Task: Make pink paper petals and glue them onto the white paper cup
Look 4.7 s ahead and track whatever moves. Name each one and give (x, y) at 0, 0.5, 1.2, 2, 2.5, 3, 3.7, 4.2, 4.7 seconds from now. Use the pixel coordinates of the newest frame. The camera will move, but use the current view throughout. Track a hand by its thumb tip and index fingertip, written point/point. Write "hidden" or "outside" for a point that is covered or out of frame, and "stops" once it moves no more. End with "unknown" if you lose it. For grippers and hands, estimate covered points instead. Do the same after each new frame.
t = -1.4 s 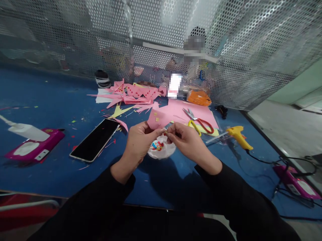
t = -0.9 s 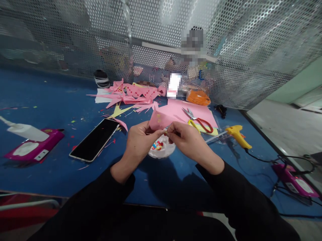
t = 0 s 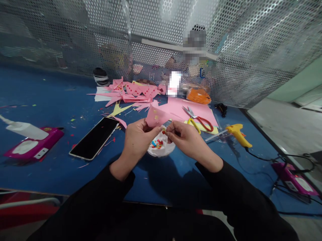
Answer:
small pink paper cutout with yellow dots: (156, 116) (155, 116) (155, 116) (156, 119) (157, 119) (156, 118) (159, 118) (159, 118) (165, 123)
left hand: (165, 127)/(160, 125) (164, 126)/(160, 123) (163, 124)/(160, 125) (166, 126)/(163, 129) (165, 127)/(163, 129) (163, 124)/(161, 128) (164, 126)/(164, 130) (165, 126)/(164, 131) (170, 132)/(168, 137)
right hand: (167, 134)/(168, 136) (167, 129)/(167, 133) (171, 127)/(169, 130) (167, 132)/(162, 128) (166, 131)/(163, 128) (174, 126)/(171, 130) (170, 127)/(168, 129) (169, 128)/(168, 129) (178, 123)/(177, 125)

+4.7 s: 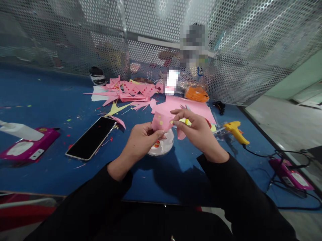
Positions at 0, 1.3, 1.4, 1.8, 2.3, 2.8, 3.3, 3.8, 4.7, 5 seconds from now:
small pink paper cutout with yellow dots: (162, 121) (161, 121) (161, 121) (161, 122) (162, 122) (163, 122) (161, 123) (161, 124) (161, 111) (160, 110)
left hand: (166, 131)/(165, 135) (169, 128)/(167, 130) (169, 129)/(168, 130) (168, 130)/(167, 132) (166, 129)/(166, 133) (166, 126)/(166, 132) (166, 126)/(163, 132) (167, 129)/(164, 135) (151, 113)/(148, 120) (150, 113)/(148, 120)
right hand: (175, 121)/(174, 124) (172, 125)/(169, 129) (172, 125)/(168, 129) (171, 126)/(167, 128) (174, 122)/(170, 120) (174, 122)/(173, 118) (172, 124)/(171, 120) (171, 125)/(171, 121) (202, 103)/(199, 106) (173, 118)/(177, 114)

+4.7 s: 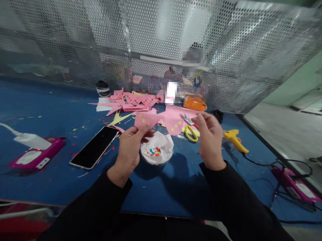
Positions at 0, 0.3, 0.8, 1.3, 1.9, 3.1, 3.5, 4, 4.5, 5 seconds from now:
small pink paper cutout with yellow dots: (161, 120) (160, 120) (161, 122) (162, 121) (162, 121) (169, 127) (148, 95) (143, 95) (139, 106) (140, 107)
left hand: (151, 123)/(149, 130) (151, 123)/(149, 130) (154, 125)/(151, 130) (153, 125)/(150, 129) (155, 124)/(151, 129) (156, 129)/(160, 123) (139, 101)/(142, 99) (142, 99)/(138, 96) (139, 108)/(137, 103) (136, 108)/(133, 103)
right hand: (197, 114)/(196, 116) (171, 127)/(176, 123) (170, 130)/(174, 124) (172, 128)/(175, 123) (176, 126)/(180, 122) (175, 129)/(181, 118) (185, 134)/(187, 123) (179, 146)/(177, 140) (178, 148)/(174, 145) (176, 150)/(174, 147)

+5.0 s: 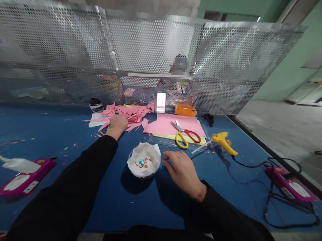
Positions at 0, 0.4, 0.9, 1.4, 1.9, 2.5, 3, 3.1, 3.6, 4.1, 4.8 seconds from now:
small pink paper cutout with yellow dots: (132, 120) (136, 119) hidden hidden hidden hidden hidden hidden hidden (131, 110) (158, 117)
left hand: (129, 121)/(126, 116) (134, 122)/(133, 117) (134, 122)/(133, 117) (143, 118)/(141, 114) (123, 107)/(125, 109) (129, 109)/(129, 114) (132, 123)/(132, 119) (134, 127)/(134, 123) (135, 130)/(135, 126) (136, 115)/(137, 116) (137, 123)/(135, 123)
right hand: (165, 161)/(163, 158) (164, 162)/(162, 160) (164, 161)/(163, 158) (164, 160)/(162, 159) (164, 161)/(162, 162) (164, 161)/(163, 162) (164, 161)/(162, 162) (164, 162)/(162, 162) (164, 163)/(162, 164) (169, 146)/(166, 146) (165, 128)/(164, 134)

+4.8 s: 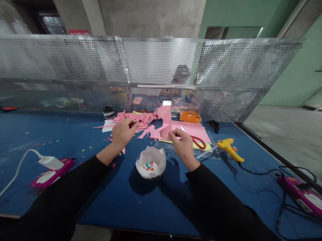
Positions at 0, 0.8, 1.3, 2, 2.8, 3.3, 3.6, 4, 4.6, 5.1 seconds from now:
small pink paper cutout with yellow dots: (164, 123) (131, 115) hidden hidden hidden hidden hidden hidden hidden hidden
large hourglass-shaped pink paper: (160, 132) (160, 132) (160, 132) (159, 131) (152, 121) (150, 116) (148, 124) (150, 132) (150, 133) (162, 143)
left hand: (146, 127)/(144, 128) (142, 114)/(141, 115) unknown
right hand: (171, 133)/(170, 138) (175, 149)/(170, 145) (175, 150)/(172, 150) (172, 152)/(169, 153) (173, 151)/(170, 153) (177, 135)/(177, 129) (164, 134)/(163, 133) (165, 140)/(169, 144) (172, 130)/(170, 139) (172, 131)/(173, 132)

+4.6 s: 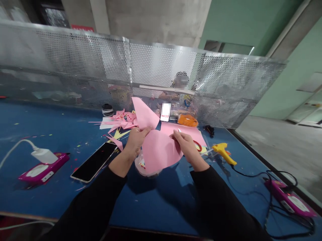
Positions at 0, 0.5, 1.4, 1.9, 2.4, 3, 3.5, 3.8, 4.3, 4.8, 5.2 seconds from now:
large hourglass-shaped pink paper: (152, 131) (166, 141) (167, 137) (165, 134) (174, 144) (168, 170) (154, 173) (133, 174) (129, 164) (137, 177) (181, 188)
white paper cup with colorful beads: (141, 165) (141, 165) (141, 165) (141, 165) (141, 165) (141, 165) (141, 165) (152, 160) (149, 141) (154, 142) (154, 142)
red and yellow scissors: (196, 145) (196, 145) (196, 145) (196, 145) (196, 145) (196, 145) (196, 145) (196, 145) (196, 145) (185, 142) (190, 140)
left hand: (155, 127)/(153, 129) (167, 138)/(165, 139) (164, 133)/(161, 138) (161, 133)/(157, 133) (162, 144)/(162, 142) (148, 155)/(155, 148) (150, 165)/(146, 165) (131, 167)/(127, 163) (129, 165)/(125, 159) (141, 177)/(140, 169) (180, 179)/(180, 174)
right hand: (172, 130)/(170, 139) (173, 130)/(173, 132) (185, 125)/(184, 122) (170, 135)/(169, 130) (184, 131)/(169, 145) (164, 166)/(159, 156) (157, 174)/(150, 167) (161, 169)/(158, 163) (153, 152)/(151, 144) (185, 144)/(187, 140) unknown

